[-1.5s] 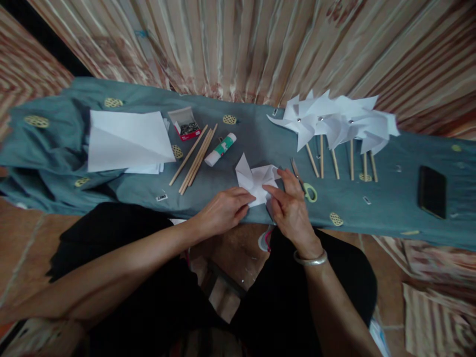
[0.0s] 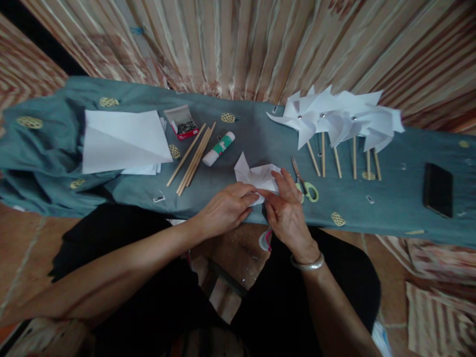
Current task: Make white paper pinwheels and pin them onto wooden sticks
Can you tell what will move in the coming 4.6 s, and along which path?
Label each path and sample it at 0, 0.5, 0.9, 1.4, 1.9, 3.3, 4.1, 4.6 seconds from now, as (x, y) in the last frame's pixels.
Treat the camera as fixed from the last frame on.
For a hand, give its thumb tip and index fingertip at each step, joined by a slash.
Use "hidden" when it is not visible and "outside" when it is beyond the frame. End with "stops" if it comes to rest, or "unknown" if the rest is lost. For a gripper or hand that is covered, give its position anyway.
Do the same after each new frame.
left hand: (252, 208)/(261, 201) (252, 208)/(261, 205) (252, 208)/(259, 205) (253, 208)/(259, 206) (254, 207)/(259, 207) (254, 207)/(259, 206) (253, 207)/(259, 204) (244, 195)/(249, 188)

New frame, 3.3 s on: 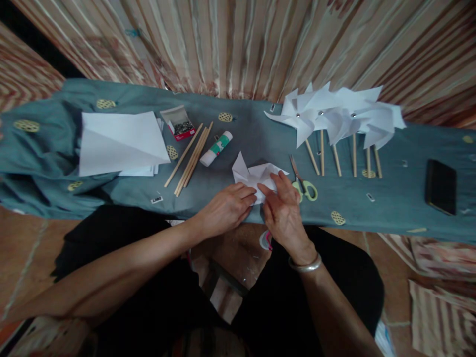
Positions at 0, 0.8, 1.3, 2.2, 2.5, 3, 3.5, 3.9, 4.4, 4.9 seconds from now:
white paper pinwheel without a stick: (256, 182) (254, 182) (254, 184) (249, 184) (249, 182) (250, 184) (249, 162) (230, 139) (245, 144) (245, 143)
left hand: (252, 207)/(258, 205) (251, 207)/(257, 204) (242, 195)/(247, 188) (232, 233)/(230, 217) (225, 210)/(228, 206) (231, 164)/(247, 177) (250, 164)/(249, 160) (226, 136)/(230, 137) (244, 148)/(247, 141) (243, 159)/(243, 146)
right hand: (268, 201)/(257, 187) (259, 200)/(250, 187) (259, 201)/(252, 189) (257, 201)/(250, 194) (256, 198)/(249, 193) (260, 196)/(251, 190) (251, 190)/(250, 165) (240, 168)/(232, 145) (257, 170)/(247, 148) (257, 171)/(246, 148)

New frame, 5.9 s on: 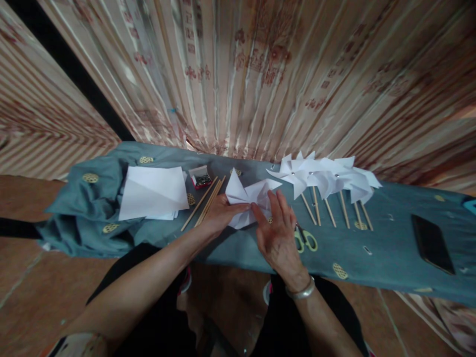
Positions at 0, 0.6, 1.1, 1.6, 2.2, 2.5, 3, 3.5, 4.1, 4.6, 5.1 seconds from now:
white paper pinwheel without a stick: (251, 202) (250, 205) (248, 201) (256, 213) (255, 213) (255, 213) (255, 214) (254, 213) (249, 199) (242, 192) (181, 153)
left hand: (254, 206)/(251, 199) (254, 208)/(251, 203) (248, 203)/(244, 196) (257, 217)/(255, 210) (256, 215)/(255, 208) (257, 215)/(255, 208) (259, 218)/(255, 210) (258, 216)/(255, 208) (249, 201)/(245, 198) (243, 194)/(240, 190) (182, 154)/(178, 150)
right hand: (260, 225)/(251, 206) (264, 226)/(252, 208) (267, 222)/(279, 194) (260, 218)/(265, 202) (257, 216)/(263, 206) (257, 216)/(263, 205) (257, 217)/(262, 204) (256, 217)/(262, 207) (276, 207)/(279, 199) (275, 201)/(278, 195) (228, 207)/(224, 207)

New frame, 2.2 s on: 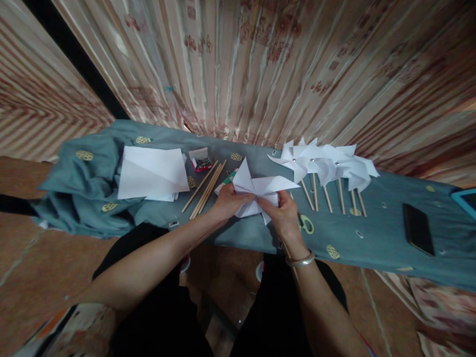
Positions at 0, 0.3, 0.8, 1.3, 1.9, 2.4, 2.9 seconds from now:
white paper pinwheel without a stick: (256, 195) (255, 195) (256, 196) (255, 196) (250, 182) (244, 174) (181, 129)
left hand: (257, 197)/(256, 191) (258, 197)/(256, 191) (260, 199)/(256, 192) (258, 198)/(256, 191) (251, 183)/(246, 180) (245, 175)/(241, 172) (183, 130)/(178, 126)
right hand: (258, 198)/(264, 189) (258, 198)/(264, 188) (258, 198)/(263, 187) (257, 199)/(263, 190) (277, 189)/(280, 183) (276, 184)/(279, 179) (228, 190)/(224, 190)

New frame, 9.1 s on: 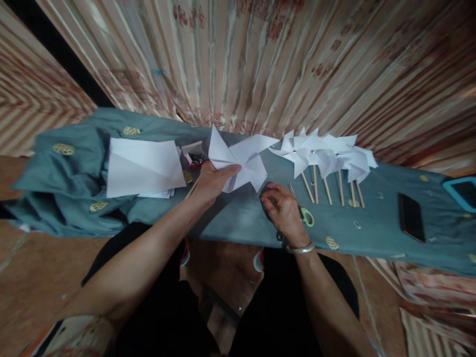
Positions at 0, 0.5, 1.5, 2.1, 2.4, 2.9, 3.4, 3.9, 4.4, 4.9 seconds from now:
white paper pinwheel without a stick: (241, 166) (243, 166) (250, 172) (255, 180) (256, 181) (257, 183) stops
small silver thumbtack: hidden hidden (277, 193) (259, 187) (259, 188) stops
left hand: (246, 166)/(239, 163) (247, 169)/(241, 164) (250, 175)/(247, 168) (258, 186)/(257, 181) (258, 186)/(256, 182) (260, 187)/(258, 181) (260, 188)/(258, 183) (259, 188)/(258, 184) (260, 190)/(258, 185) (263, 192)/(259, 185)
right hand: (265, 197)/(260, 198) (264, 201)/(259, 202) (279, 196)/(275, 196) (263, 191)/(260, 193) stops

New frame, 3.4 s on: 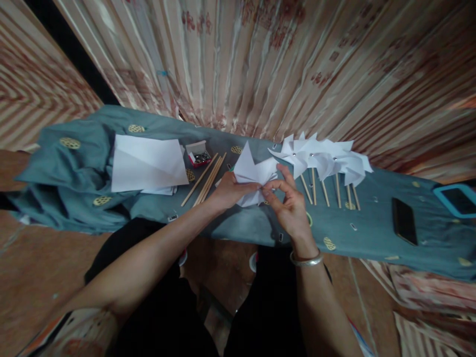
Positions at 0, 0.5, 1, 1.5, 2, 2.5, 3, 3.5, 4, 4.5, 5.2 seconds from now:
right hand: (264, 190)/(263, 192) (265, 191)/(263, 193) (264, 192)/(263, 193) (265, 190)/(264, 193) (265, 190)/(265, 190) (267, 188)/(274, 179) (269, 190)/(267, 187) (264, 192)/(265, 188) (264, 191)/(263, 187) (262, 190)/(263, 185) (260, 191)/(262, 183)

